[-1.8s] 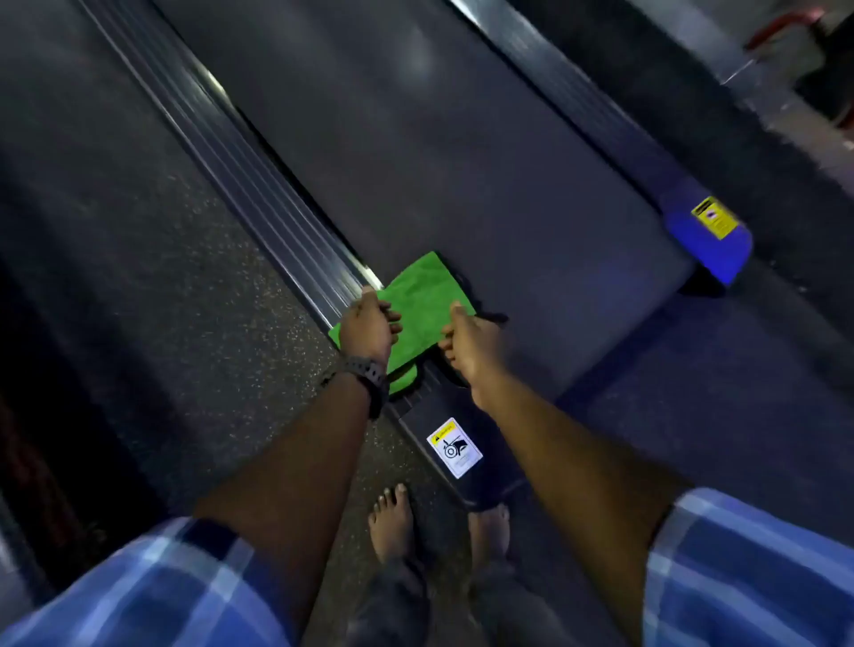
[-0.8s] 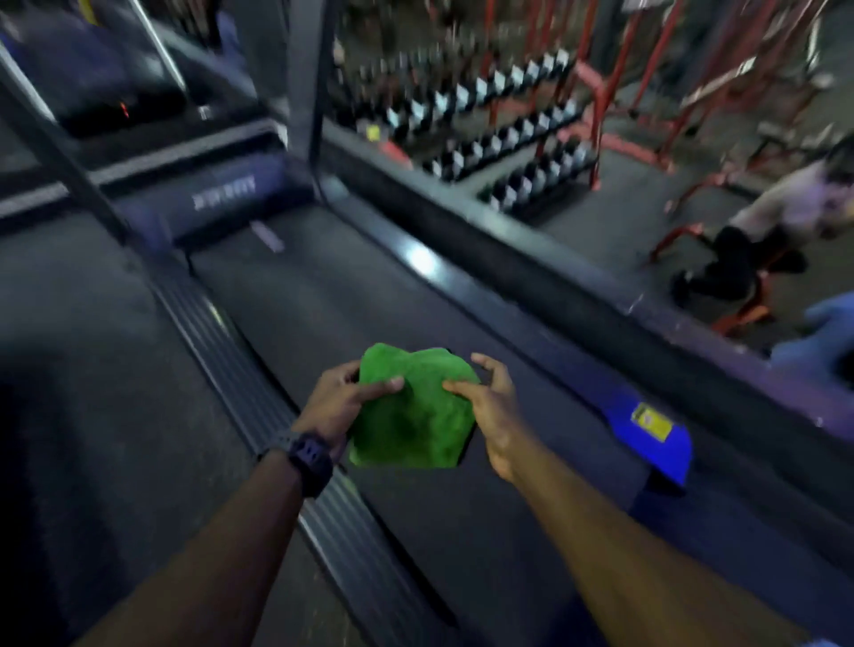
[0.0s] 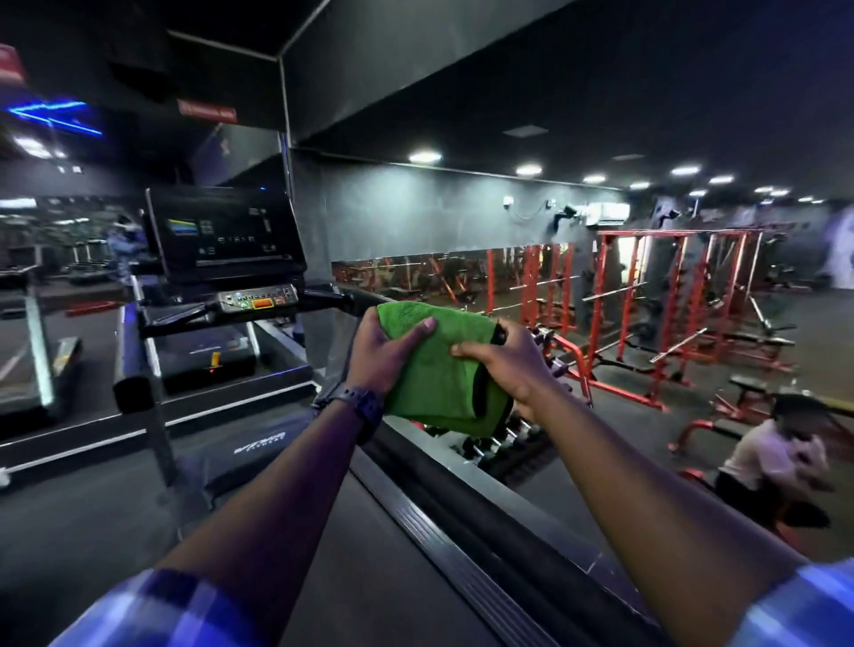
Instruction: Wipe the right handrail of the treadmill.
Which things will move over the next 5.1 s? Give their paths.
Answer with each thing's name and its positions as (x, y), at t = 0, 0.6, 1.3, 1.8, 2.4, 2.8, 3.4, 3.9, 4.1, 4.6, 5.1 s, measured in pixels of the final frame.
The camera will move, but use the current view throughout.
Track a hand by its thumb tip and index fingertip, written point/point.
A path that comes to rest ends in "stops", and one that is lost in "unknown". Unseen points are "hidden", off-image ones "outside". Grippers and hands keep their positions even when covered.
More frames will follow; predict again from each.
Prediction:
green cleaning cloth: (440, 370) (577, 333) (558, 301) (529, 304) (455, 308) (441, 303) (436, 309) (425, 300) stops
left hand: (434, 325)/(407, 317) (549, 286)/(533, 304) (508, 289)/(502, 292) (495, 292)/(488, 288) (444, 304)/(438, 303) (433, 310)/(432, 312) (430, 310)/(427, 308) (427, 312)/(422, 313) (423, 311)/(415, 310) (425, 311)/(422, 308) (428, 310)/(422, 307)
right hand: (452, 348)/(470, 331) (580, 331)/(573, 323) (565, 300)/(566, 300) (535, 302)/(536, 302) (459, 311)/(457, 305) (444, 309)/(436, 304) (437, 319)/(429, 311) (430, 307)/(418, 305) (442, 317)/(431, 313) (435, 307)/(421, 305) (435, 315)/(426, 305)

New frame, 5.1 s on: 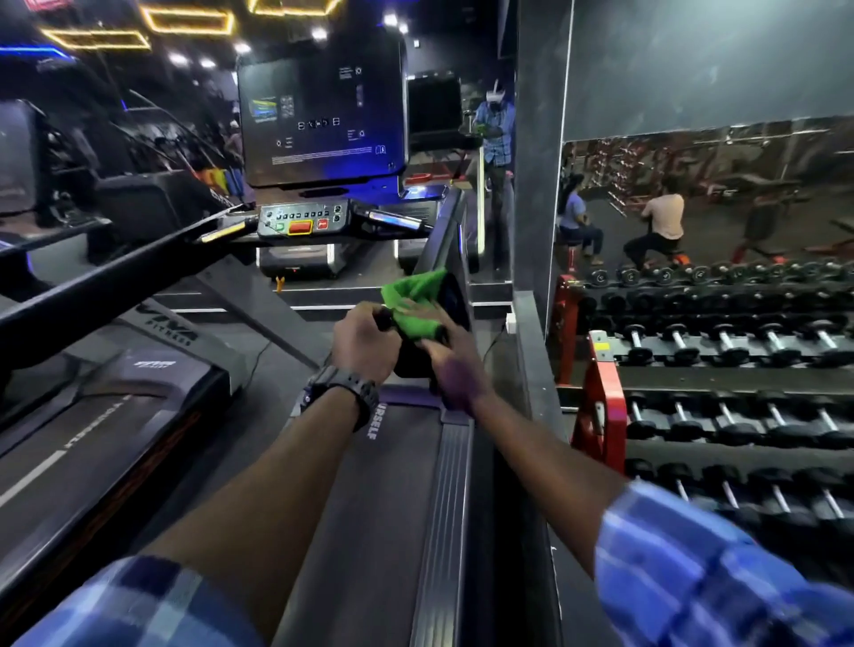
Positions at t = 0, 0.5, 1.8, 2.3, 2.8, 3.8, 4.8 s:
green cleaning cloth: (419, 304) (449, 369) (454, 271) (453, 288) (444, 252) (458, 274) (465, 254)
left hand: (389, 331)/(390, 316) (404, 316)/(413, 295) (422, 300)/(411, 296) (438, 311)/(420, 295) (440, 311)/(417, 298) (443, 286)/(430, 289) (450, 265)/(439, 253)
right hand: (413, 345)/(394, 313) (438, 369)/(431, 367) (434, 275)/(437, 270) (442, 312)/(441, 284) (434, 273)/(431, 267) (434, 291)/(435, 275) (449, 253)/(447, 250)

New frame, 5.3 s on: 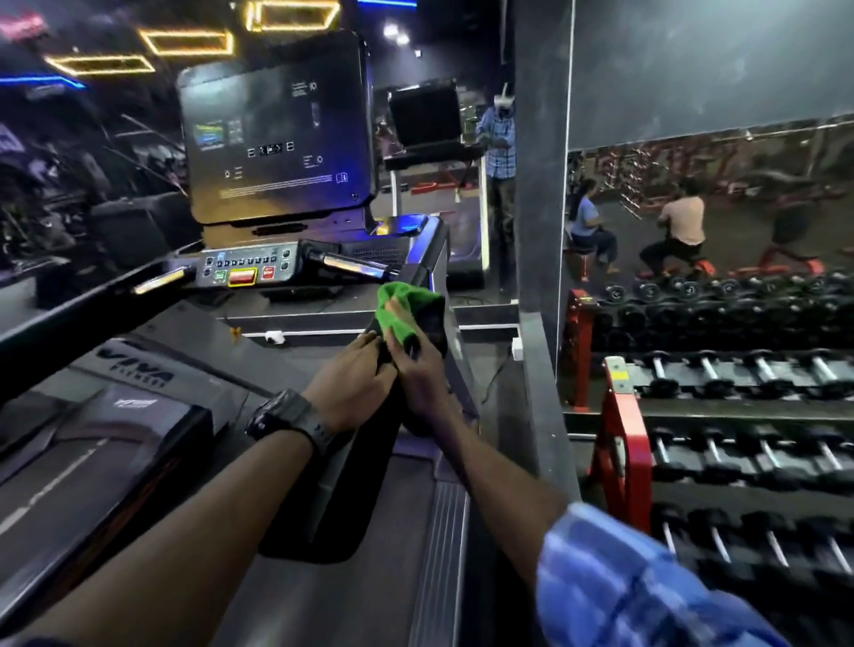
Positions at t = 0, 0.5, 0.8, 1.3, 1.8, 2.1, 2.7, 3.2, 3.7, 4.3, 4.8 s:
green cleaning cloth: (406, 312) (440, 319) (419, 304) (407, 271) (420, 282) (429, 271) (425, 269) (424, 251) (424, 259) (431, 335) (422, 329)
left hand: (390, 365)/(388, 360) (384, 364)/(377, 365) (385, 364)/(379, 349) (416, 374)/(387, 335) (406, 337)/(392, 339) (407, 315)/(397, 327) (408, 308)/(401, 322) (410, 313)/(404, 324) (409, 309)/(402, 322) (397, 310)/(391, 325) (395, 350)/(386, 351)
right hand: (384, 346)/(387, 324) (404, 295)/(408, 305) (399, 331)/(399, 309) (381, 295)/(380, 298) (400, 298)/(392, 292) (411, 266)/(407, 269) (420, 283)/(413, 278) (404, 262)/(401, 264) (396, 262)/(390, 269) (428, 330)/(416, 323) (438, 330)/(450, 313)

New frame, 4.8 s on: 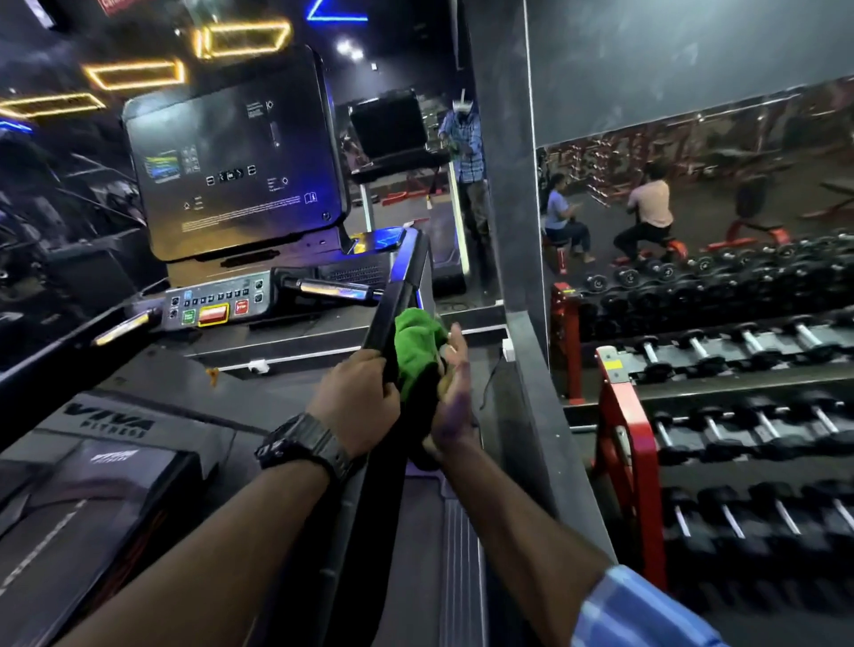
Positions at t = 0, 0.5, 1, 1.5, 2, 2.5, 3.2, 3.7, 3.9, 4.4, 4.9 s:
green cleaning cloth: (418, 354) (412, 311) (369, 296) (363, 334) (398, 392) (373, 392) (351, 547) (322, 636) (297, 624) (310, 609) (288, 597)
left hand: (392, 384)/(382, 385) (381, 383)/(380, 381) (388, 389)/(378, 383) (381, 412)/(367, 410) (360, 466)/(353, 468) (337, 498)/(334, 504) (284, 544)/(298, 512) (273, 546)/(315, 528) (284, 535)/(311, 510) (271, 504)/(323, 495) (237, 520)/(293, 505)
right hand: (436, 354)/(446, 333) (377, 322)/(403, 309) (356, 318)/(364, 306) (378, 363)/(369, 350) (389, 446)/(385, 421) (378, 429)/(371, 413) (346, 626)/(336, 563) outside outside outside outside/(265, 603)

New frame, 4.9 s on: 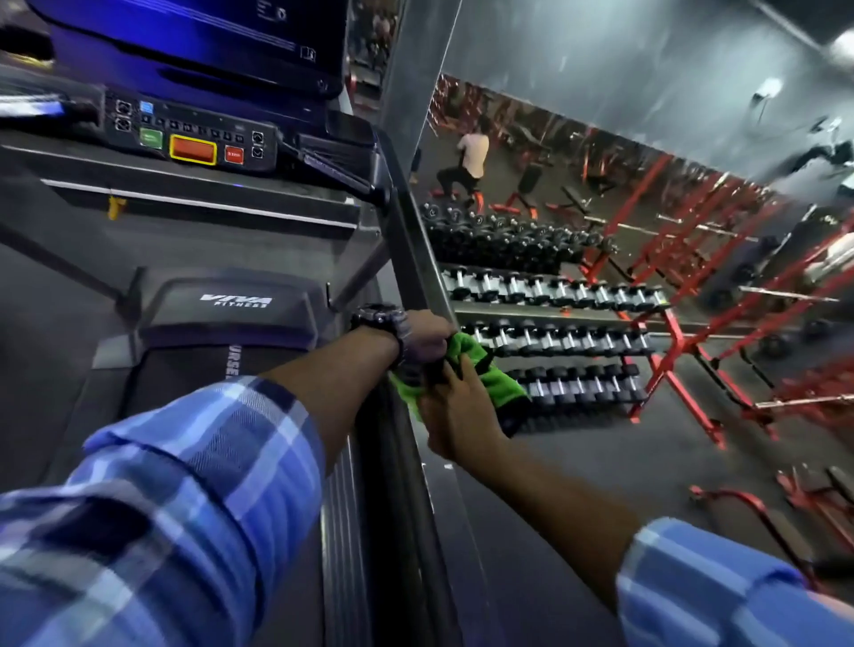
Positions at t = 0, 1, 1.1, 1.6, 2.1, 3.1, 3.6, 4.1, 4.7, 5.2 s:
green cleaning cloth: (467, 376) (441, 342) (442, 369) (444, 363) (456, 360) (430, 272) (418, 251) (409, 253) (400, 274) (401, 248)
left hand: (437, 342)/(447, 339) (412, 298)/(450, 292) (403, 289)/(444, 284) (394, 278)/(434, 270) (405, 258)/(426, 270) (397, 232)/(423, 251) (392, 226)/(414, 242) (397, 203)/(410, 222) (394, 204)/(415, 212) (385, 188)/(405, 197)
right hand: (435, 410)/(428, 385) (407, 367)/(420, 376) (416, 404)/(432, 417) (413, 385)/(425, 401) (415, 364)/(414, 374) (411, 282)/(431, 262) (400, 253)/(415, 237) (386, 246)/(388, 250) (371, 272)/(373, 281) (371, 248)/(374, 255)

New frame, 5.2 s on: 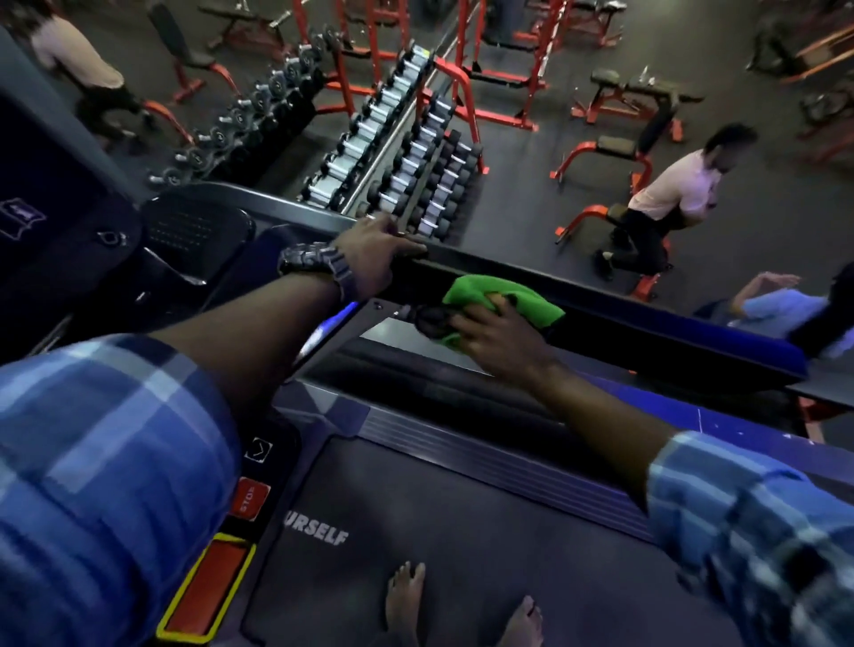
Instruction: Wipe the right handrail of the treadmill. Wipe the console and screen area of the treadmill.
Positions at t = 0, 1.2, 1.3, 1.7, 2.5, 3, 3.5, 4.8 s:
green cleaning cloth: (491, 303) (503, 322) (555, 326) (596, 347) (404, 231) (326, 243) (317, 232) (244, 289)
left hand: (392, 264)/(420, 246) (396, 259)/(415, 247) (425, 269)/(441, 249) (458, 295)/(473, 257) (369, 279)/(364, 267) (361, 297)/(350, 297) (356, 311)/(340, 299) (359, 346)/(330, 314)
right hand: (466, 339)/(464, 339) (489, 359)/(499, 365) (533, 363)/(528, 363) (572, 380)/(571, 382) (405, 256)/(393, 221) (336, 261)/(326, 245) (339, 245)/(319, 225) (282, 311)/(265, 338)

